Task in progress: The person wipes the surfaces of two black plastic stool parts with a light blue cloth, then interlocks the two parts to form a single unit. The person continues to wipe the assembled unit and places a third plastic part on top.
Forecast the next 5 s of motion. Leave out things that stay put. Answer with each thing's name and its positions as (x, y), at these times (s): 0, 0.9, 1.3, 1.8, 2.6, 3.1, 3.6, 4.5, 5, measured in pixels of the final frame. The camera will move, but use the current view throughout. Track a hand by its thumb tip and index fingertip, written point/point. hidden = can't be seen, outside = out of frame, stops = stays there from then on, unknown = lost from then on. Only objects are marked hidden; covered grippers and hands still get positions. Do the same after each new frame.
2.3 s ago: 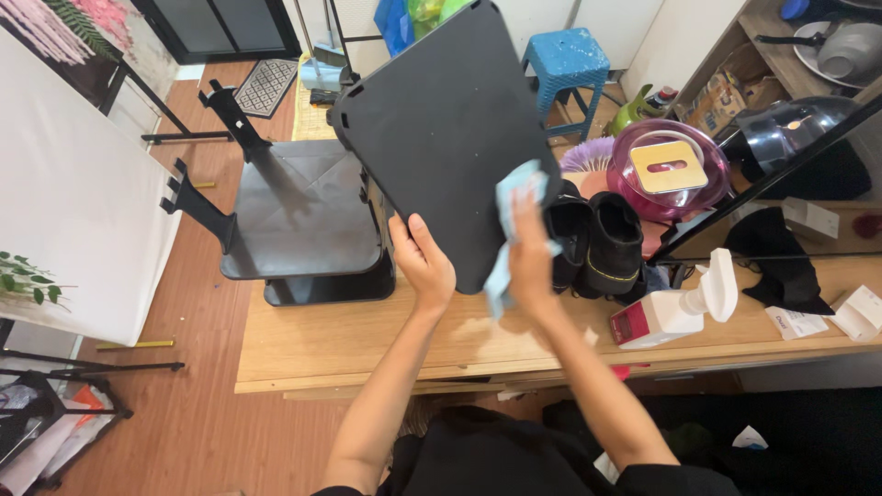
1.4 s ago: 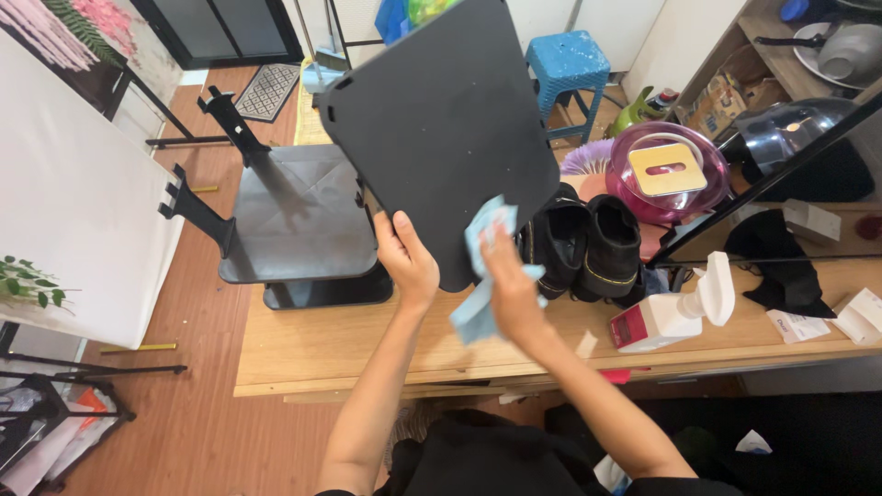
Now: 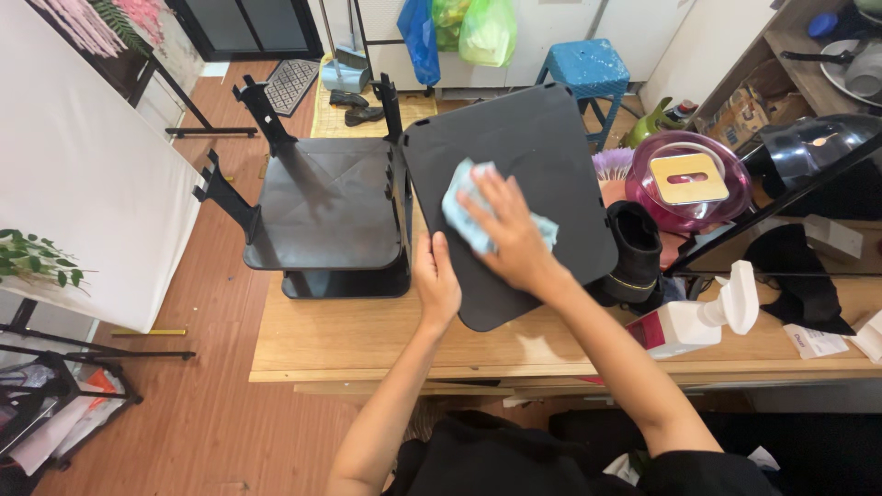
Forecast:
black square plastic shelf panel: (510, 200) (492, 196) (500, 217) (471, 187) (499, 221) (423, 207) (334, 201) (221, 207) (236, 162)
light blue cloth: (485, 214) (460, 237) (474, 138) (517, 219) (475, 159) (532, 212) (381, 335) (448, 296) (449, 295)
left hand: (440, 235)/(448, 247) (418, 240)/(431, 237) (428, 244)/(438, 241) (399, 227)/(413, 242) (415, 251)/(432, 250) (358, 256)/(376, 264) (272, 297)/(298, 287) (134, 309)/(168, 285) (119, 197)/(157, 190)
right hand: (478, 241)/(464, 195) (452, 262)/(434, 220) (464, 156)/(452, 109) (502, 241)/(496, 192) (469, 184)/(446, 131) (520, 228)/(510, 184) (377, 350)/(343, 333) (452, 307)/(424, 283) (384, 154)/(387, 138)

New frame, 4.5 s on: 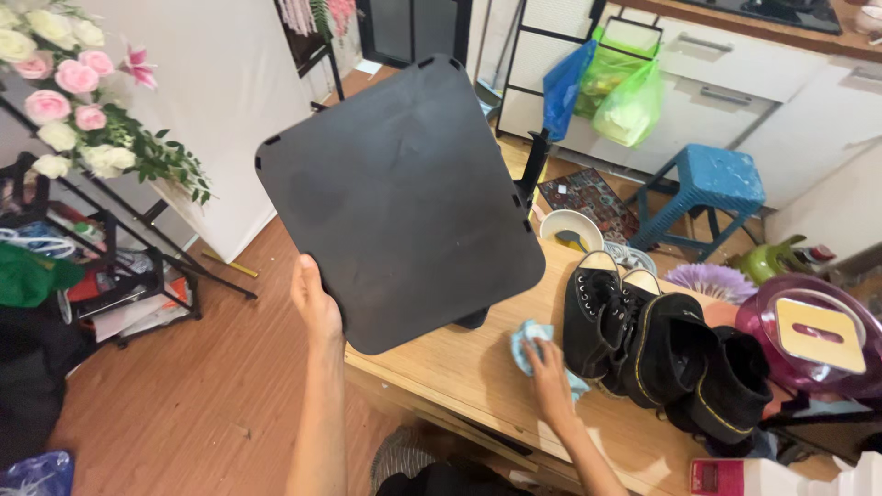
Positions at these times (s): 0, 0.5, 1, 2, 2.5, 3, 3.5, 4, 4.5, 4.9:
black square plastic shelf panel: (400, 203) (429, 170) (488, 135) (583, 144) (614, 164) (603, 174) (598, 186) (579, 183) (550, 168) (554, 190)
black plastic tiered rack frame: (475, 314) (475, 314) (475, 314) (480, 242) (470, 225) stops
left hand: (303, 260)/(330, 250) (330, 165)/(357, 169) (410, 112)/(419, 106) (419, 231)/(421, 212) (423, 213)/(427, 191) (428, 217)/(424, 190) (429, 218)/(426, 192) (428, 221)/(426, 192) (434, 220)/(430, 190) (442, 230)/(454, 189)
right hand: (540, 370)/(523, 336) (566, 212)/(571, 197) (572, 164)/(565, 166) (659, 200)/(645, 194) (682, 226)/(663, 216) (670, 218)/(652, 211) (663, 221)/(651, 220) (623, 216)/(621, 218) (520, 222)/(560, 178) (515, 261)/(510, 212)

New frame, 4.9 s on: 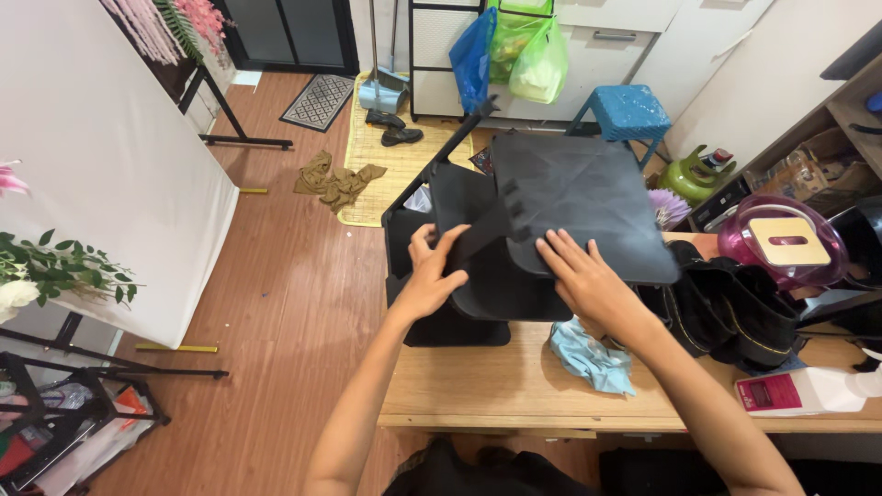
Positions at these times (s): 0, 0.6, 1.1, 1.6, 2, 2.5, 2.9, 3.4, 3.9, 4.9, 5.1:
black square plastic shelf panel: (579, 204) (626, 150) (623, 164) (626, 166) (619, 175) (612, 175) (607, 185) (580, 226) (573, 247) (565, 252) (562, 250)
black plastic tiered rack frame: (471, 255) (476, 247) (484, 241) (488, 234) (493, 232) (492, 234) (493, 233) (477, 229) (478, 247) stops
left hand: (466, 275)/(463, 227) (490, 252)/(489, 210) (516, 252)/(523, 202) (527, 247)/(537, 199) (525, 249)/(538, 201) (529, 254)/(544, 208) (520, 253)/(547, 205) (510, 248)/(546, 221) (520, 264)/(548, 240) (533, 175)/(515, 166) (537, 169)/(519, 167)
right hand: (557, 286)/(540, 239) (648, 256)/(631, 223) (657, 252)/(639, 223) (661, 251)/(649, 224) (648, 255)/(637, 230) (635, 246)/(631, 191) (612, 264)/(614, 178) (591, 287)/(591, 221) (590, 302)/(586, 243) (562, 180)/(561, 158) (560, 177)/(551, 155)

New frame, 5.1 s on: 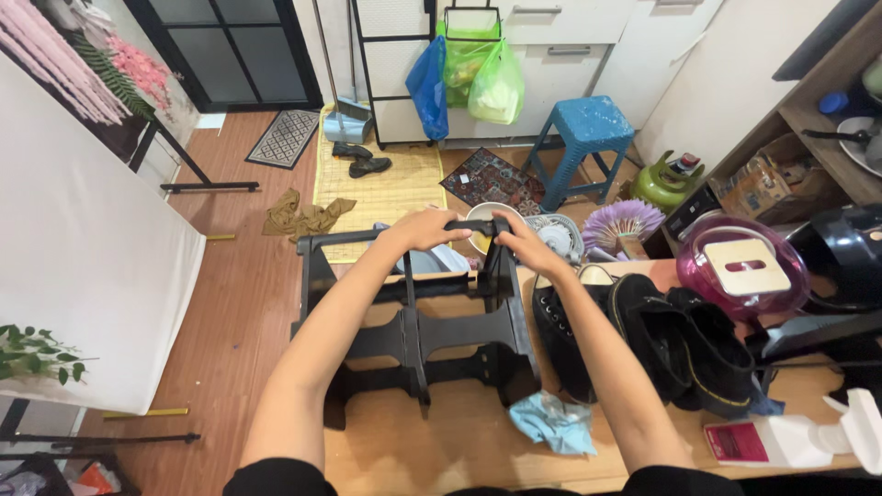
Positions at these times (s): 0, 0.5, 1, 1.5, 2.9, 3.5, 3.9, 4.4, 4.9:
black square plastic shelf panel: (510, 314) (510, 315) (513, 315) (507, 314) (510, 321) (510, 307) (524, 278) (523, 291) (521, 306)
black plastic tiered rack frame: (409, 324) (405, 321) (406, 321) (407, 320) (414, 327) (417, 314) (429, 286) (428, 299) (425, 312)
left hand: (470, 234)/(457, 227) (464, 228)/(447, 229) (465, 230)/(450, 231) (469, 232)/(459, 225) (316, 328)/(313, 300) (321, 260)/(311, 264) (327, 262)/(322, 260) (329, 345)/(314, 366) (327, 388)/(327, 384)
right hand: (499, 237)/(490, 212) (506, 238)/(497, 219) (501, 238)/(491, 220) (492, 239)/(483, 222) (512, 308)/(500, 292) (501, 248)/(515, 253) (527, 249)/(531, 247) (528, 335)/(529, 329) (509, 412)/(536, 370)

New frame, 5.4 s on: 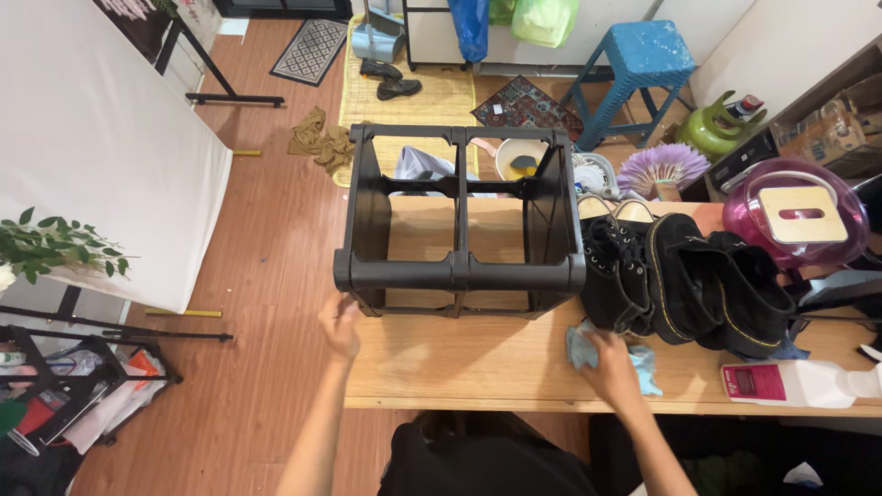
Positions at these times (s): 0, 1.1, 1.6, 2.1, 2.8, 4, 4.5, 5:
black square plastic shelf panel: (554, 223) (560, 226) (561, 227) (562, 228) (564, 241) (564, 241) (563, 242) (564, 233)
black plastic tiered rack frame: (459, 223) (468, 224) (468, 230) (470, 230) (468, 240) (468, 240) (468, 244) (469, 235)
left hand: (354, 297)/(352, 284) (356, 217)/(385, 218) (465, 307)/(451, 272) (468, 300)/(448, 292) (407, 154)/(394, 147) (413, 119)/(400, 113) (530, 162)/(501, 154) (532, 151)/(504, 147)
right hand: (585, 361)/(587, 333) (596, 211)/(558, 213) (498, 299)/(511, 275) (486, 289)/(504, 293) (612, 131)/(598, 145) (567, 103)/(547, 120) (574, 119)/(540, 147) (570, 106)/(539, 136)

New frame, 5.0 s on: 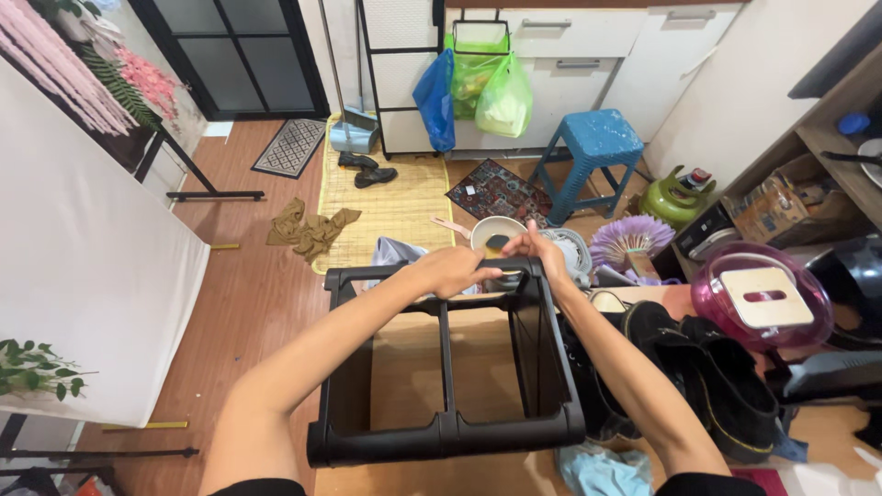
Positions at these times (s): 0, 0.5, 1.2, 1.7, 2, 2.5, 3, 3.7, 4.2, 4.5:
left hand: (500, 273)/(473, 265) (485, 270)/(454, 258) (341, 297)/(335, 272) (346, 426)/(315, 373) (352, 472)/(319, 401) (290, 247)/(311, 244) (311, 242)/(321, 229) (318, 250)/(320, 247) (272, 364)/(305, 328) (270, 365)/(295, 322)
right hand: (534, 220)/(508, 248) (534, 223)/(526, 242) (551, 289)/(563, 255) (552, 408)/(586, 359) (560, 460)/(591, 376) (593, 238)/(557, 235) (565, 228)/(544, 229) (583, 248)/(570, 241) (631, 337)/(600, 306) (643, 336)/(603, 310)

